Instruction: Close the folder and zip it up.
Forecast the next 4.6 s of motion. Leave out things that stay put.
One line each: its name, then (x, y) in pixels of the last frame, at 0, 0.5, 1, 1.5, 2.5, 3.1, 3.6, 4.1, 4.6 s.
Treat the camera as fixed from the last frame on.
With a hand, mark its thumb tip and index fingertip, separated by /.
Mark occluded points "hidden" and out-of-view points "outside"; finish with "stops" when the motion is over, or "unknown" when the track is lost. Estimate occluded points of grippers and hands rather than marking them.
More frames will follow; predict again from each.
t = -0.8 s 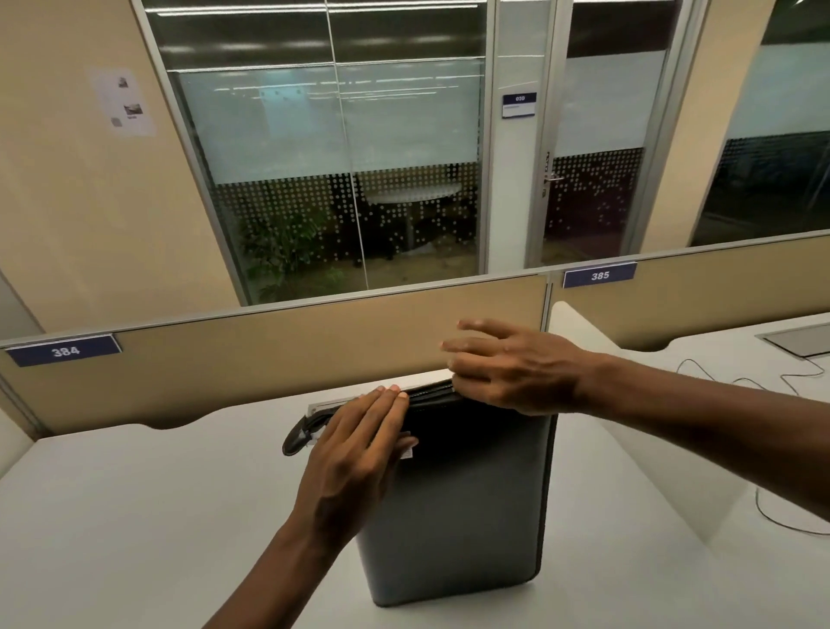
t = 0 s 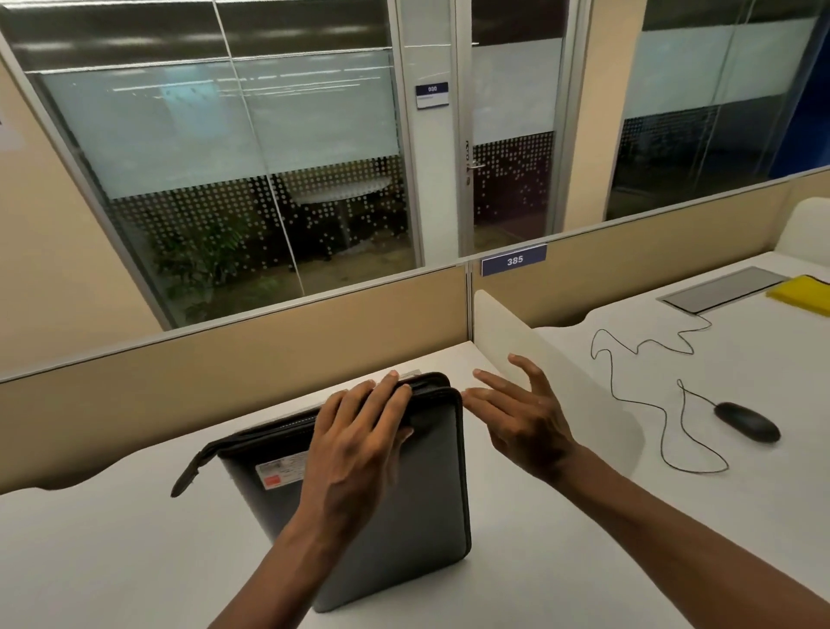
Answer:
black zippered document folder: (363, 490) (373, 488) (342, 465) (335, 523) (310, 563) (310, 574) (305, 576) (313, 572) (318, 565)
left hand: (402, 423)/(397, 389) (422, 417)/(394, 400) (322, 377)/(311, 371) (170, 523)/(165, 538) (411, 512)/(407, 454) (399, 508)/(417, 466) (409, 505)/(419, 468) (408, 507)/(425, 468) (325, 561)/(323, 514)
right hand: (484, 397)/(470, 394) (488, 493)/(467, 495) (493, 515)/(476, 505) (484, 434)/(468, 430) (445, 442)/(429, 438) (479, 494)/(461, 491) (492, 560)/(476, 559) (458, 431)/(448, 419) (333, 515)/(336, 476)

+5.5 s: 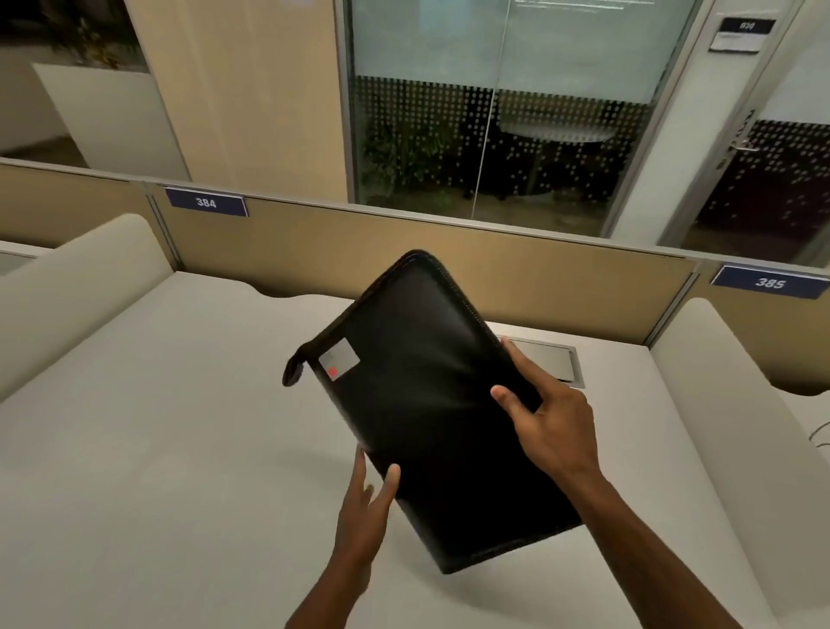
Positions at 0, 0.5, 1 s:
black zippered document folder: (438, 412) (440, 430) (429, 453)
left hand: (401, 462)/(372, 441) (389, 426)/(372, 387) (397, 454)/(372, 423)
right hand: (496, 383)/(510, 336) (490, 423)/(515, 403) (459, 462)/(496, 445)

